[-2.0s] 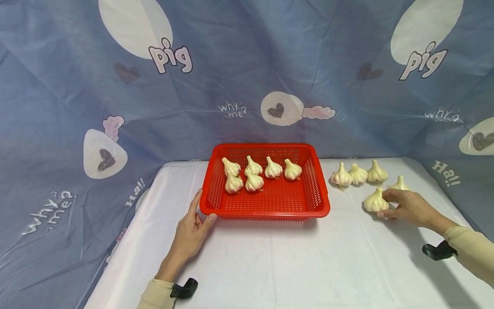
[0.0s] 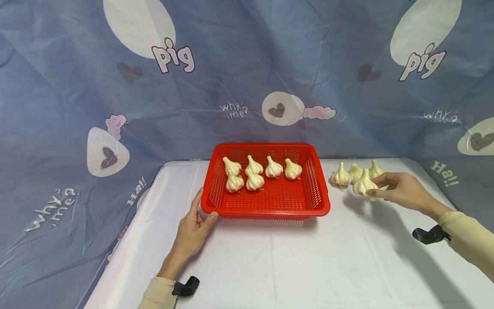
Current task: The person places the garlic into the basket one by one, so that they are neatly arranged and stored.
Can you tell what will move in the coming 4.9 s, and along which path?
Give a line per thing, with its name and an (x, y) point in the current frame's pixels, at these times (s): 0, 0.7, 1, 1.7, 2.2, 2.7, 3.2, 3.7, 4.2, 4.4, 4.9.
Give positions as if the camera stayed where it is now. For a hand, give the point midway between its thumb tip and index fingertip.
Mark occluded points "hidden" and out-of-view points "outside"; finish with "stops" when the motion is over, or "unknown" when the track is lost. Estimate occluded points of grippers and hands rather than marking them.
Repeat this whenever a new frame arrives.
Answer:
white garlic bulb: (365, 185) (354, 175) (345, 171) (330, 167) (320, 165) (312, 165) (304, 164) (295, 166) (289, 167) (286, 168) (283, 171)
right hand: (365, 188) (352, 178) (344, 175) (328, 171) (320, 169) (311, 168) (303, 167) (294, 168) (288, 168) (286, 170) (282, 172)

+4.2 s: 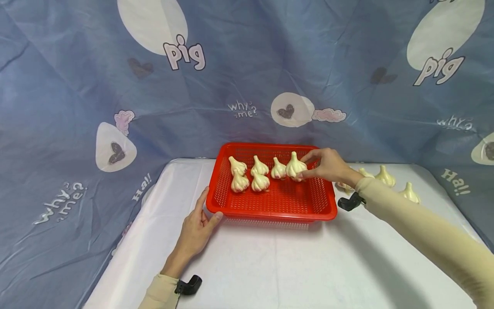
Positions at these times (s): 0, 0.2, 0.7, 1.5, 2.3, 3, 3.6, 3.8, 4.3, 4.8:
white garlic bulb: (296, 169) (293, 170) (290, 172) (282, 180) (280, 183) stops
right hand: (295, 170) (293, 172) (289, 174) (281, 182) stops

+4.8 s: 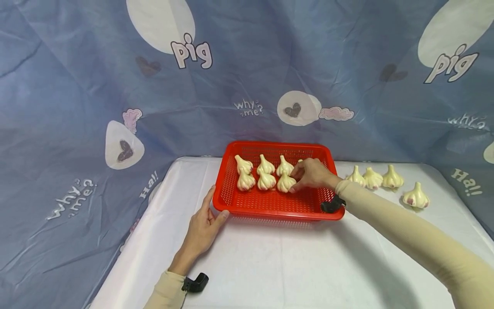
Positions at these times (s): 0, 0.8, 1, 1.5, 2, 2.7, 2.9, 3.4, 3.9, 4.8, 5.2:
purple-streaked garlic bulb: (415, 198) (415, 198) (415, 198) (415, 198) (415, 198) (417, 197) (416, 198) (414, 197) (414, 196) (415, 186) (403, 184)
right hand: (285, 184) (329, 161) (353, 160) (403, 170) (420, 191) (416, 196) (415, 196) (413, 195) (412, 196) (413, 187) (400, 185)

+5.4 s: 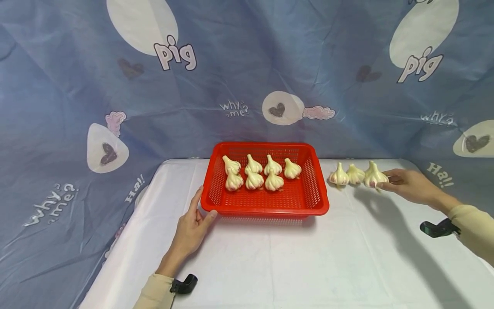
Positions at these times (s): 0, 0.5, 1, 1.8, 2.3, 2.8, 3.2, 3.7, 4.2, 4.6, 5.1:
purple-streaked garlic bulb: (375, 177) (370, 174) (360, 170) (342, 166) (332, 162) (317, 164) (308, 167) (300, 173) (296, 173) stops
right hand: (374, 180) (367, 177) (359, 170) (341, 168) (331, 165) (317, 166) (307, 170) (299, 175) (295, 177) stops

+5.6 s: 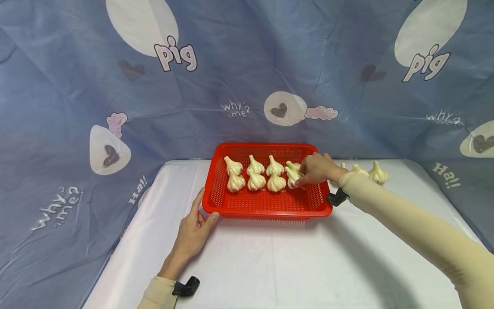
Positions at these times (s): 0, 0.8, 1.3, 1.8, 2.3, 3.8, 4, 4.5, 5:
right hand: (294, 182) (294, 184) (294, 186) (295, 187) (295, 187) (315, 159) (330, 158) (344, 173) (341, 180)

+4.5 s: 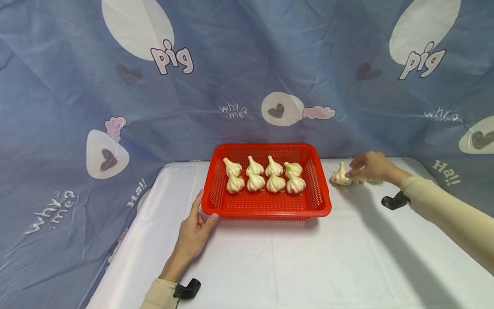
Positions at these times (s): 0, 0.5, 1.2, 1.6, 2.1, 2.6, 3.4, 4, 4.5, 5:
pink-tinged garlic bulb: (340, 177) (341, 176) (338, 178) (336, 177) (334, 178) (336, 173) (336, 162) (331, 156) (318, 154) (308, 156)
right hand: (343, 172) (340, 179) (336, 179) (333, 180) (332, 180) (333, 178) (332, 165) (327, 160) (316, 158) (306, 160)

